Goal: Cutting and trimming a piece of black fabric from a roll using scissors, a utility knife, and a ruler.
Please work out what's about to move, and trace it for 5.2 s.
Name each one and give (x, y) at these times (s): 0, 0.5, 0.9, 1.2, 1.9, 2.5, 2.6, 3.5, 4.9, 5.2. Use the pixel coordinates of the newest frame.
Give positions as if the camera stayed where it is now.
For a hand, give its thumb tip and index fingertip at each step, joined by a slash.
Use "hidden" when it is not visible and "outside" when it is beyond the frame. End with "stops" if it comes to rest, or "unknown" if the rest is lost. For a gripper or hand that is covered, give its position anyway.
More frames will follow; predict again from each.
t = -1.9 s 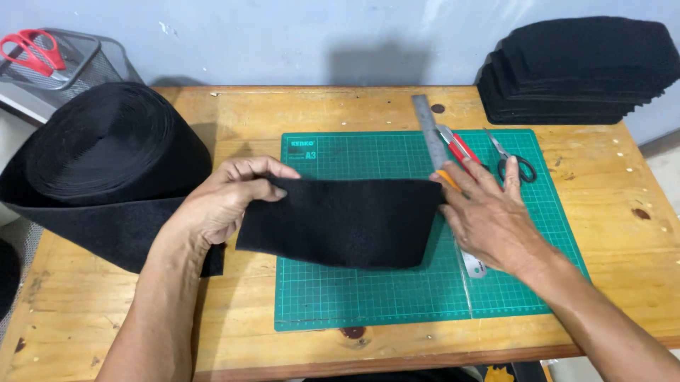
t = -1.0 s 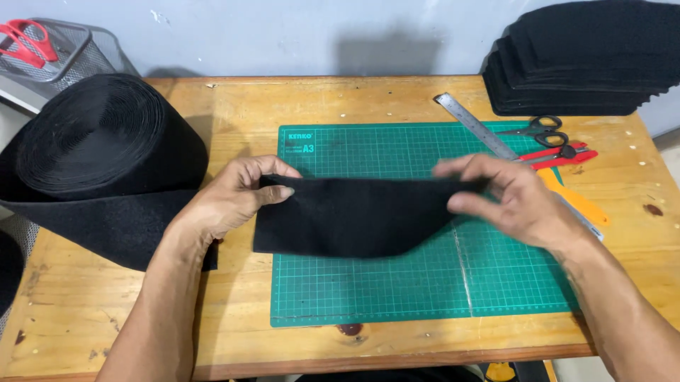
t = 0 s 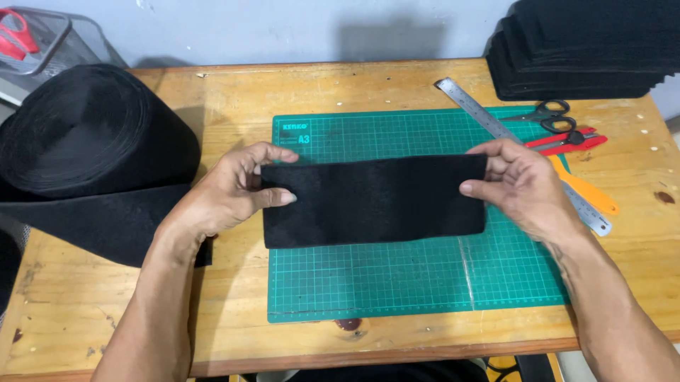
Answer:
black rectangular fabric piece: (374, 201) (385, 153) (377, 155) (380, 149) (386, 146) (386, 148) (385, 148) (384, 156) (386, 249) (412, 287)
left hand: (292, 197)/(297, 160) (286, 154)/(269, 154) (288, 157)/(255, 137) (277, 153)/(255, 139) (272, 149)/(258, 139) (271, 155)/(261, 139) (271, 157)/(262, 139) (278, 162)/(275, 144) (305, 172)/(313, 155) (351, 205)/(343, 150)
right hand: (462, 191)/(469, 158) (481, 173)/(506, 162) (469, 169)/(482, 147) (476, 165)/(500, 131) (496, 149)/(521, 128) (494, 150)/(517, 129) (496, 149)/(516, 129) (491, 157)/(503, 161) (468, 210)/(454, 196) (403, 214)/(400, 166)

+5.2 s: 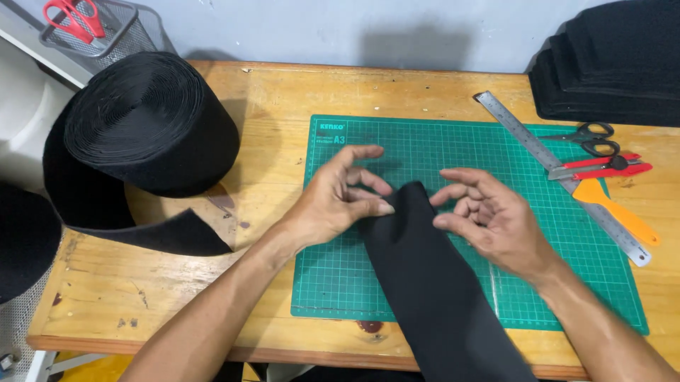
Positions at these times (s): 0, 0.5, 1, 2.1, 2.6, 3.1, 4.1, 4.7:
black rectangular fabric piece: (441, 297) (406, 235) (368, 246) (384, 250) (405, 255) (410, 251) (425, 253) (436, 253)
left hand: (386, 209)/(382, 154) (399, 224)/(392, 150) (343, 219)/(364, 202) (399, 273)/(414, 234) (444, 297)/(458, 257) (457, 301)/(465, 250) (514, 293)/(523, 239) (533, 294)/(531, 248)
right hand: (437, 223)/(439, 175) (476, 178)/(488, 155) (473, 222)/(469, 188) (485, 254)/(497, 224) (521, 274)/(520, 266) (516, 306)/(519, 281) (547, 302)/(547, 296) (556, 319)/(557, 305)

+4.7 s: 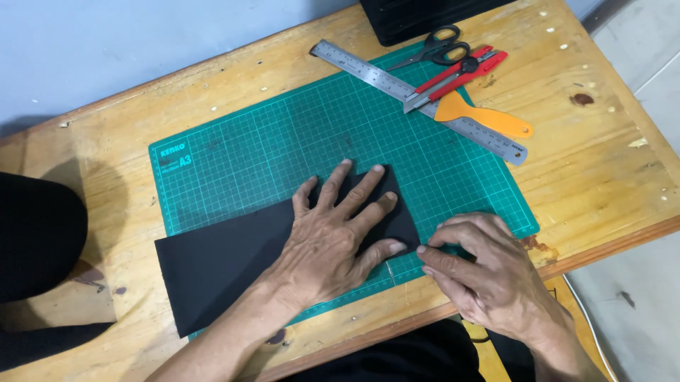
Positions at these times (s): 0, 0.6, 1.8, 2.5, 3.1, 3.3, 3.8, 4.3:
black rectangular fabric piece: (289, 247) (289, 247) (303, 227) (329, 217) (332, 216) stops
left hand: (399, 248)/(393, 198) (408, 250)/(395, 197) (423, 231)/(407, 178) (450, 227)/(434, 170) stops
right hand: (424, 264)/(418, 253) (426, 261)/(413, 245) (436, 250)/(435, 234) (472, 227)/(469, 218) (461, 235)/(463, 229) stops

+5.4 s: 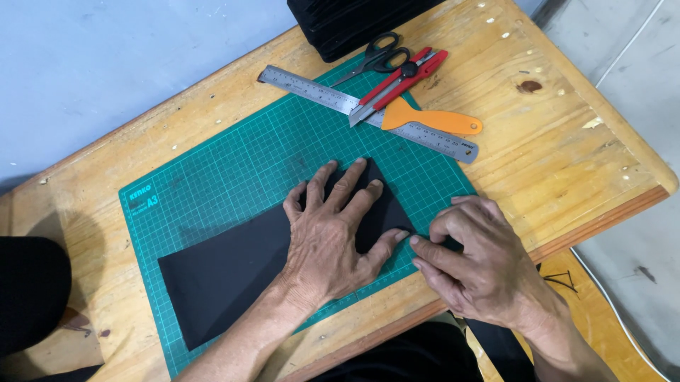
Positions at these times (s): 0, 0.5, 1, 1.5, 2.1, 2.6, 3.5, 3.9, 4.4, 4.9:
black rectangular fabric piece: (284, 246) (282, 246) (282, 244) (276, 232) stops
left hand: (403, 236)/(381, 185) (399, 233)/(380, 185) (396, 230)/(377, 181) (376, 214)/(366, 167) (373, 213)/(362, 165) (375, 216)/(362, 167) (382, 221)/(362, 167) stops
right hand: (414, 255)/(416, 247) (420, 239)/(416, 236) (421, 236)/(411, 230) (420, 236)/(404, 217) (398, 214)/(386, 204) (396, 211)/(387, 207) (406, 211)/(390, 209) (409, 204)/(396, 198) (406, 219)/(397, 216) (407, 218)/(399, 214)

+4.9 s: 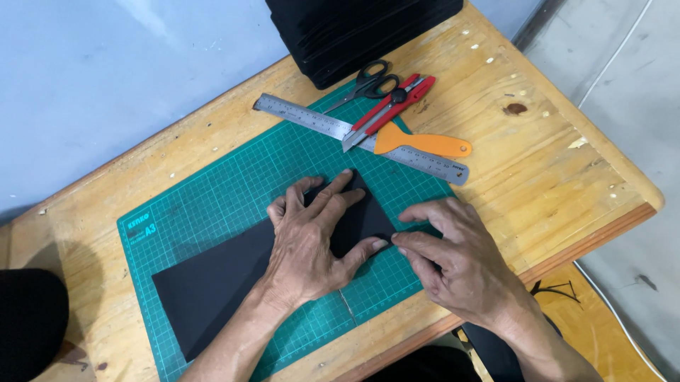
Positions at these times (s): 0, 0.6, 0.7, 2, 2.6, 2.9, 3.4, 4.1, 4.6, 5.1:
left hand: (381, 246)/(361, 191) (383, 245)/(363, 190) (382, 243)/(363, 190) (383, 244)/(364, 192) (389, 249)/(364, 194) (389, 249)/(364, 194) (378, 238)/(366, 193) (383, 241)/(366, 194) (367, 251)/(357, 195) (297, 292)/(303, 253)
right hand: (402, 244)/(394, 239) (403, 243)/(396, 236) (402, 249)/(396, 237) (417, 238)/(408, 235) (425, 242)/(405, 239) (414, 237)/(407, 223) (415, 243)/(400, 241) (389, 211)/(375, 200) (372, 246)/(363, 213) (378, 248)/(371, 207)

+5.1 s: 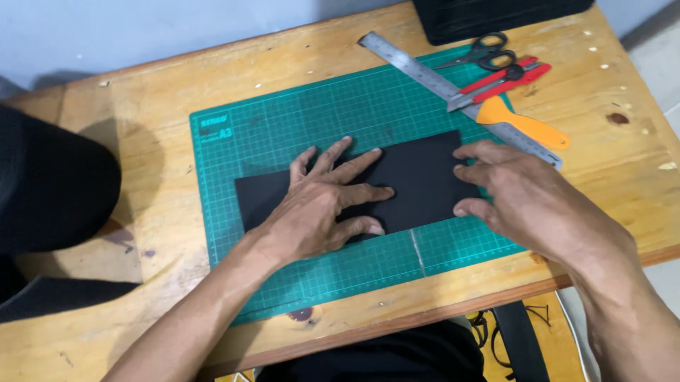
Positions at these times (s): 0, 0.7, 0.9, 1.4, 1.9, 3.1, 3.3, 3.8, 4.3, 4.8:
black rectangular fabric piece: (353, 195) (356, 199) (358, 199) (349, 201) (348, 206) (356, 195) (360, 193) (375, 190) (385, 187) (385, 188)
left hand: (378, 229)/(390, 195) (299, 249)/(313, 221) (299, 252)/(311, 224) (297, 248)/(312, 223) (301, 245)/(316, 228) (468, 195)/(446, 164) (472, 195)/(469, 142) (479, 202)/(469, 146) stops
right hand: (457, 211)/(456, 172) (457, 208)/(463, 178) (464, 208)/(463, 166) (452, 212)/(454, 183) (479, 212)/(456, 171) (479, 204)/(454, 171) (495, 203)/(463, 178) (478, 227)/(489, 200) (475, 231)/(491, 204) (474, 235)/(491, 205)

